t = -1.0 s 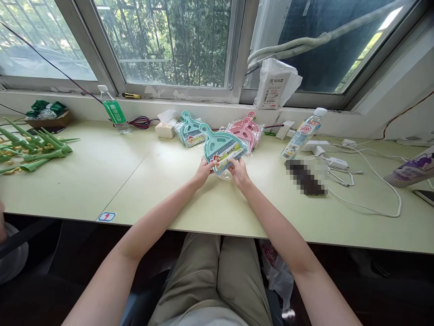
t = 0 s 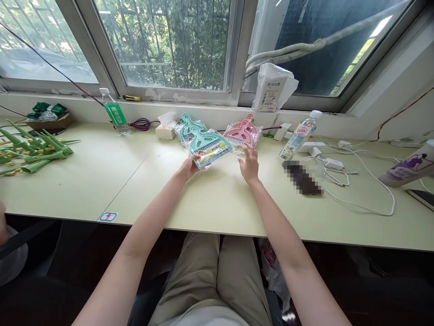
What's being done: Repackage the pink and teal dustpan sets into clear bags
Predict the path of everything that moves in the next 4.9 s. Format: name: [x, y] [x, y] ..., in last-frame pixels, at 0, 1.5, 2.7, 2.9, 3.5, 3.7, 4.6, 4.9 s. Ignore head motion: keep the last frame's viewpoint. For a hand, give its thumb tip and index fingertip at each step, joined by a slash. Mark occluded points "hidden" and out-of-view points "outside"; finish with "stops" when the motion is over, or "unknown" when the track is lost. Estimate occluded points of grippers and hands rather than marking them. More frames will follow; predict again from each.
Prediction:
packaged teal dustpan set: [210, 148] [218, 155] [216, 154] [215, 154] [219, 151] [219, 152] [235, 138] [234, 140]
left hand: [201, 157]/[204, 153] [212, 167]/[214, 161] [206, 160]/[203, 154] [205, 160]/[202, 152] [206, 157]/[203, 150] [204, 159]/[200, 151] [210, 163]/[213, 162] [210, 164]/[213, 164]
right hand: [241, 159]/[237, 147] [239, 155]/[239, 157] [235, 152]/[234, 151] unknown

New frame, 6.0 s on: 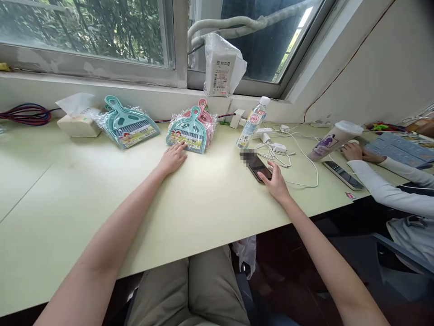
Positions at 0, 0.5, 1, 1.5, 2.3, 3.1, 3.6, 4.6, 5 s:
dark smartphone: [257, 167] [255, 178] [248, 196] [248, 196] [248, 196] [248, 196] [248, 196] [247, 197] [247, 176]
left hand: [186, 155]/[187, 144] [188, 153]/[189, 142] [186, 154]/[188, 143] [184, 153]/[188, 144] [187, 148]/[188, 149] [184, 146]/[189, 146] [186, 147]/[188, 148] [175, 145]/[178, 141] [142, 158]/[136, 151]
right hand: [259, 173]/[268, 160] [251, 190]/[265, 172] [265, 196]/[257, 188] [262, 182]/[252, 176] [263, 187]/[248, 185] [263, 187]/[249, 186] [272, 187]/[254, 190] [240, 214]/[259, 192] [244, 188]/[261, 168]

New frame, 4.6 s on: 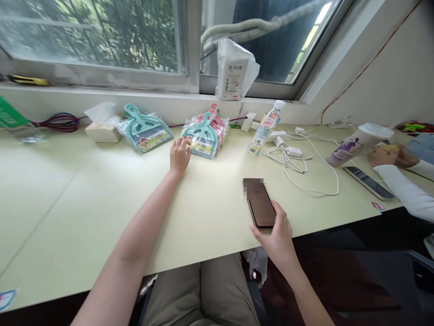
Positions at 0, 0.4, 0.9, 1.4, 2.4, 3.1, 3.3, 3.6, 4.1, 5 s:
dark smartphone: [260, 203] [259, 181] [265, 168] stops
teal dustpan: [146, 130] [146, 130] [146, 130] [145, 132] [152, 138] [166, 150] [166, 151] [161, 152] [157, 151] [162, 150]
teal hand brush: [146, 130] [146, 130] [146, 130] [145, 132] [152, 138] [166, 149] [166, 150] [161, 152] [157, 150] [162, 149]
colorful paper label: [154, 141] [154, 141] [154, 141] [153, 142] [160, 149] [173, 164] [172, 165] [164, 168] [163, 161] [173, 161]
clear plastic bag: [145, 133] [145, 133] [145, 133] [145, 134] [152, 140] [166, 153] [166, 154] [161, 155] [157, 153] [162, 152]
left hand: [188, 149]/[191, 146] [157, 162]/[151, 155] [151, 167]/[147, 160] [142, 154]/[132, 147] [146, 152]/[141, 150] [155, 171]/[156, 163] [151, 170]/[150, 155] [152, 173]/[150, 155] [141, 163]/[141, 153] [155, 165]/[156, 156]
right hand: [253, 222]/[273, 199] [257, 194]/[275, 174] [180, 167]/[181, 157] [195, 153]/[192, 143] [199, 166]/[195, 160] [174, 174]/[174, 163] [185, 167]/[182, 156] [185, 172]/[168, 160] [169, 181]/[168, 176] [178, 162]/[186, 160]

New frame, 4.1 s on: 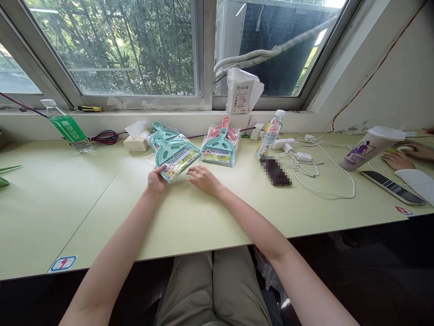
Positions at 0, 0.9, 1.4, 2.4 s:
teal dustpan: [177, 157] [182, 155] [189, 160] [186, 163]
teal hand brush: [177, 156] [182, 155] [189, 159] [187, 161]
colorful paper label: [182, 165] [191, 164] [198, 169] [199, 169]
clear plastic bag: [177, 158] [182, 157] [189, 162] [167, 162]
left hand: [166, 165]/[166, 157] [177, 165]/[178, 159] [173, 159]/[181, 163] [162, 154]/[166, 153]
right hand: [188, 180]/[187, 176] [195, 163]/[201, 162] [197, 165]/[206, 160] [198, 162]/[201, 160]

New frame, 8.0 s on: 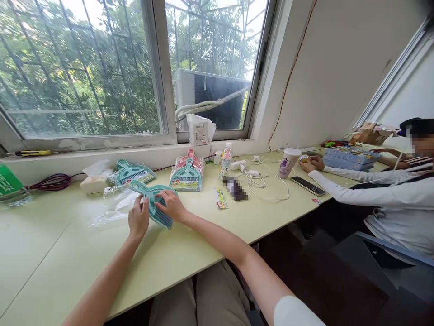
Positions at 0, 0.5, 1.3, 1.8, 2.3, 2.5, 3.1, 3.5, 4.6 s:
teal dustpan: [158, 204] [172, 209] [166, 218] [168, 222] [185, 218] [186, 214] [186, 212] [182, 211] [168, 214]
teal hand brush: [157, 206] [171, 212] [198, 208] [198, 209] [183, 220] [184, 216] [186, 213] [183, 211] [167, 216]
left hand: [146, 197]/[145, 194] [160, 200]/[161, 194] [152, 207]/[152, 214] [153, 211]/[149, 219] [165, 212]/[164, 223] [163, 213]/[166, 209] [159, 212]/[167, 210] [155, 209]/[165, 206] [155, 212]/[164, 213]
right hand: [154, 203]/[154, 197] [165, 201]/[168, 198] [193, 196]/[197, 195] [193, 199]/[196, 196] [173, 212]/[177, 210] [174, 210]/[175, 209] [174, 209]/[174, 209] [182, 197]/[176, 198] [186, 183]/[181, 176]

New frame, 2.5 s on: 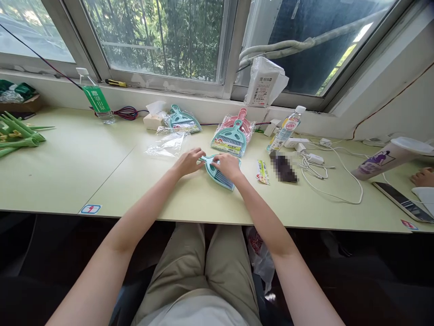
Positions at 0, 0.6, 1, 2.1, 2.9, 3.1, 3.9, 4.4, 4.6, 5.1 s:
packaged teal dustpan set: [230, 139] [230, 139] [230, 139] [231, 130] [232, 127] [232, 128] [229, 137] stops
teal dustpan: [222, 171] [222, 169] [219, 167] [206, 165] [212, 170] [211, 167] [210, 167] [208, 164] [206, 163] [208, 158]
teal hand brush: [220, 173] [222, 171] [219, 168] [205, 167] [210, 171] [209, 168] [210, 167] [206, 163] [205, 163] [207, 158]
colorful paper label: [262, 172] [262, 172] [262, 172] [262, 172] [262, 172] [262, 172] [262, 172] [251, 165] [248, 172] [241, 154]
left hand: [202, 162]/[205, 160] [198, 161]/[205, 161] [196, 156]/[204, 157] [196, 159]/[203, 163] [203, 161]/[209, 165] [202, 159]/[207, 163] [195, 149]/[190, 151] [195, 161]/[189, 163] [197, 158]/[191, 157] [204, 161]/[201, 156]
right hand: [211, 164]/[213, 163] [212, 162]/[211, 163] [222, 154]/[216, 154] [227, 143]/[224, 135] [230, 140]/[231, 126] [229, 141]/[231, 130] [245, 157]/[245, 149] [247, 161]/[246, 158] [245, 162]/[249, 160] [246, 140]/[245, 145]

